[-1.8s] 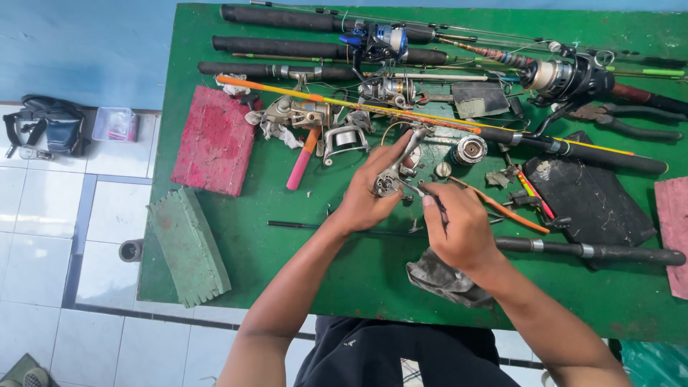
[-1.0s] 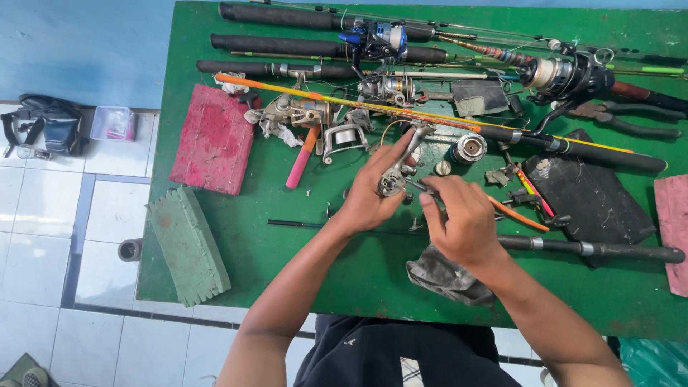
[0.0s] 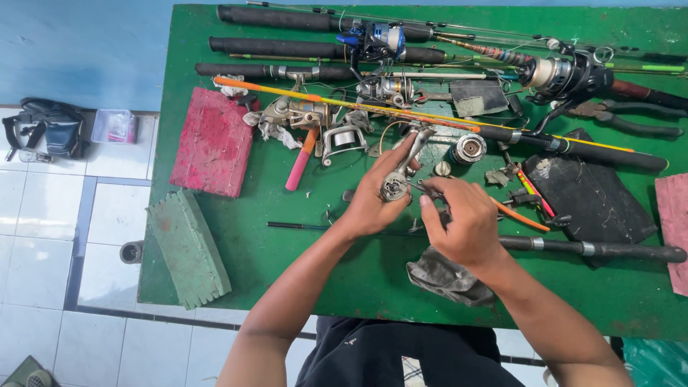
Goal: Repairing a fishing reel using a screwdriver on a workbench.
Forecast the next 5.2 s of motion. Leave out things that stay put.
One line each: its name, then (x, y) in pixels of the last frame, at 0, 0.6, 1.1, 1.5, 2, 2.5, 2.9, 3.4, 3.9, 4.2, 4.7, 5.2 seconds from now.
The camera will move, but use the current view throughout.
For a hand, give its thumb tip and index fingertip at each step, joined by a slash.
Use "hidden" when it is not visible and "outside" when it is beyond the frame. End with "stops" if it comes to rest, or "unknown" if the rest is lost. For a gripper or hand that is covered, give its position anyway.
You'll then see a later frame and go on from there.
silver fishing reel body: (398, 180) (398, 181) (413, 188) (408, 184) (372, 165) (380, 167) (382, 171) (376, 152) (379, 153) (380, 160) (378, 166) (379, 168)
small screwdriver with dark handle: (430, 192) (435, 194) (442, 205) (446, 203) (436, 186) (433, 185) (439, 173) (445, 179) (417, 196) (415, 195) (414, 196) (422, 203)
left hand: (406, 191)/(415, 136) (408, 191)/(414, 138) (415, 201)/(430, 147) (412, 197)/(426, 140) (357, 157)/(384, 126) (371, 181)/(394, 133) (360, 179)/(401, 135) (387, 166)/(387, 118) (392, 170)/(389, 128) (399, 177)/(392, 136) (401, 182)/(398, 143) (396, 188)/(399, 149)
right hand: (423, 193)/(422, 185) (420, 194)/(423, 184) (415, 192)/(415, 188) (423, 188)/(427, 189) (432, 185)/(435, 178) (433, 187)/(433, 180) (434, 178)/(435, 163) (438, 189)/(446, 151) (424, 200)/(408, 178) (424, 199)/(407, 174) (423, 200)/(405, 177) (431, 203)/(403, 188)

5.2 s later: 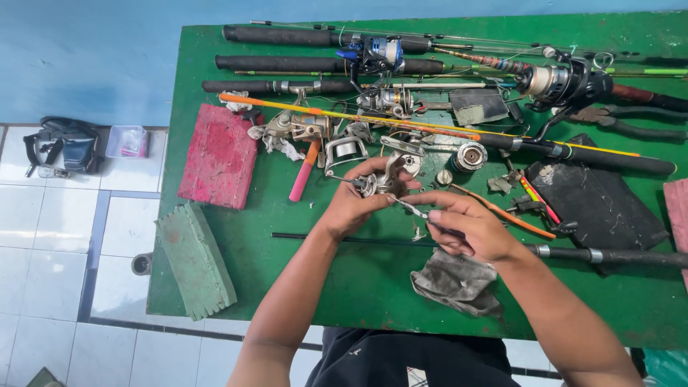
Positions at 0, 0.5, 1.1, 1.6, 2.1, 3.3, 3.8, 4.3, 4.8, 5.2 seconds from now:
small screwdriver with dark handle: (424, 216) (422, 209) (426, 214) (424, 206) (416, 193) (423, 198) (426, 205) (416, 204) stops
right hand: (433, 216)/(404, 201) (428, 209)/(406, 187) (437, 213)/(410, 202) (433, 210)/(409, 193) (432, 200)/(407, 184) (422, 198)/(410, 187) (418, 201)/(408, 190) (426, 206)/(407, 198) (417, 213)/(406, 190) (418, 209)/(408, 195)

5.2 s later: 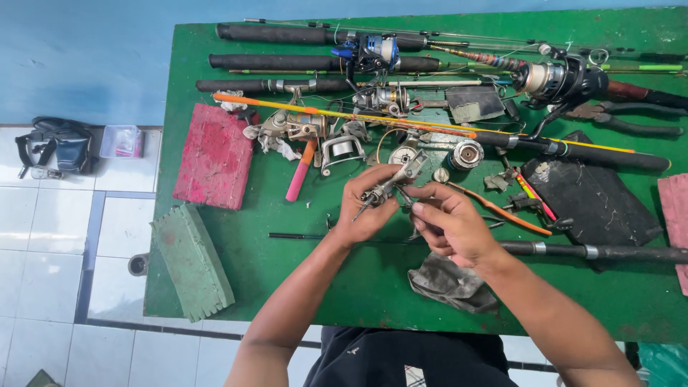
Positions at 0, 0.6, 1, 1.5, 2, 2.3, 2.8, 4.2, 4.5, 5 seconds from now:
small screwdriver with dark handle: (412, 205) (414, 197) (416, 194) (412, 193) (420, 199) stops
left hand: (393, 198)/(404, 172) (394, 199)/(409, 170) (394, 197)/(411, 166) (393, 195)/(402, 157) (392, 195)/(402, 163) (393, 195)/(404, 163) (398, 193)/(403, 160) stops
right hand: (417, 207)/(407, 193) (425, 201)/(405, 192) (425, 199)/(412, 195) (416, 201)/(407, 190) (430, 199)/(419, 186) (426, 200)/(412, 189) (419, 200)/(411, 188) (419, 203)/(421, 187) (430, 198)/(424, 188) (431, 197)/(425, 194)

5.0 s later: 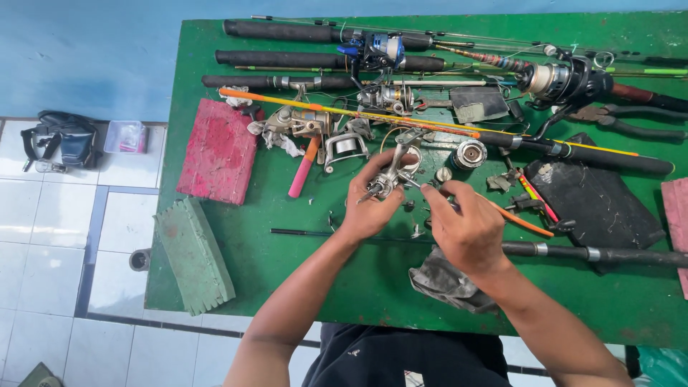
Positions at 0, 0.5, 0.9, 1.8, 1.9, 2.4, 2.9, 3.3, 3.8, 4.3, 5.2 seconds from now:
silver fishing reel body: (387, 180) (395, 188) (404, 193) (378, 167) (376, 168) (376, 170) (378, 171) (385, 175) (386, 176) (388, 178) (378, 169)
small screwdriver with dark handle: (424, 189) (447, 198) (440, 201) (434, 190) (434, 192) (433, 194) (445, 195) (433, 182) (426, 184) (430, 190) (439, 177)
left hand: (403, 189)/(403, 152) (410, 197)/(414, 159) (412, 202)/(422, 167) (358, 170)/(383, 133) (358, 169)/(383, 133) (355, 170)/(386, 136) (364, 172)/(389, 144) (373, 164)/(397, 149) (381, 167)/(401, 150) (375, 163)/(404, 156) (385, 168)/(388, 144)
right hand: (434, 192)/(428, 189) (423, 190)/(422, 186) (420, 189)/(420, 188) (436, 191)/(436, 184) (436, 193)/(435, 186) (434, 194)/(435, 186) (443, 199)/(443, 182) (441, 185)/(437, 174) (433, 186)/(431, 183) (436, 189)/(429, 183) (445, 176)/(441, 169)

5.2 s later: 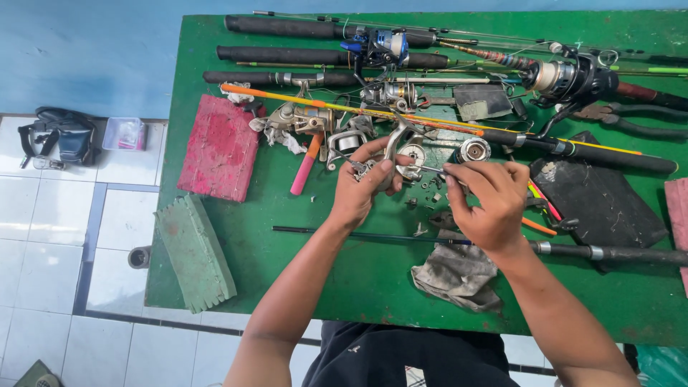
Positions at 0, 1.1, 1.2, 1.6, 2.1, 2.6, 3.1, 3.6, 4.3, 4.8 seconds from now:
silver fishing reel body: (382, 164) (372, 152) (372, 153) (372, 156) (370, 156) (376, 162) (383, 166) (365, 159) (419, 172) (396, 197)
small screwdriver with dark handle: (444, 173) (426, 186) (424, 190) (415, 198) (414, 199) (413, 198) (406, 198) (399, 181) (447, 178) (436, 189)
left hand: (389, 164)/(392, 140) (373, 151)/(374, 121) (374, 152)/(371, 122) (383, 158)/(376, 128) (377, 157)/(377, 136) (377, 157)/(388, 150) (384, 162)/(395, 160) (367, 158)/(377, 159) (434, 271)/(420, 145) (422, 203)/(435, 144)
right hand: (450, 172)/(446, 165) (431, 192)/(428, 179) (429, 195)/(420, 181) (422, 201)/(403, 187) (419, 203)/(403, 188) (417, 203)/(403, 187) (407, 198)/(399, 191) (408, 193)/(395, 174) (442, 181)/(429, 167) (417, 201)/(414, 185)

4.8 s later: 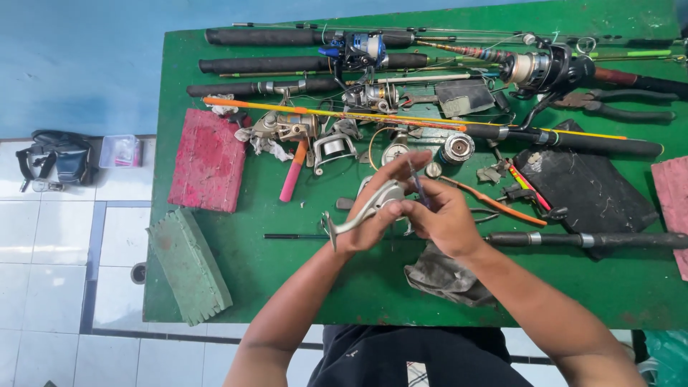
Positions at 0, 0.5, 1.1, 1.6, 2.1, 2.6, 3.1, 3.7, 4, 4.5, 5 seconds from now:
silver fishing reel body: (381, 201) (355, 181) (354, 188) (357, 191) (360, 198) (362, 198) (364, 196) stops
small screwdriver with dark handle: (420, 190) (414, 187) (404, 201) (406, 199) (408, 200) (399, 189) (410, 192) (413, 189) (407, 187) (413, 185) (408, 182)
left hand: (404, 206)/(413, 147) (324, 166)/(379, 145) (378, 183)/(390, 175) (384, 183)/(392, 173) (384, 186)/(396, 174) (382, 188)/(393, 181) (386, 184)/(396, 175) stops
right hand: (402, 204)/(399, 188) (416, 191)/(398, 182) (413, 203)/(392, 182) (415, 203)/(394, 181) (417, 203)/(398, 188) (410, 204)/(396, 194) (417, 196)/(402, 193) (419, 190)/(411, 181) (414, 191)/(409, 181) (405, 186)/(413, 165) (414, 183)/(412, 180)

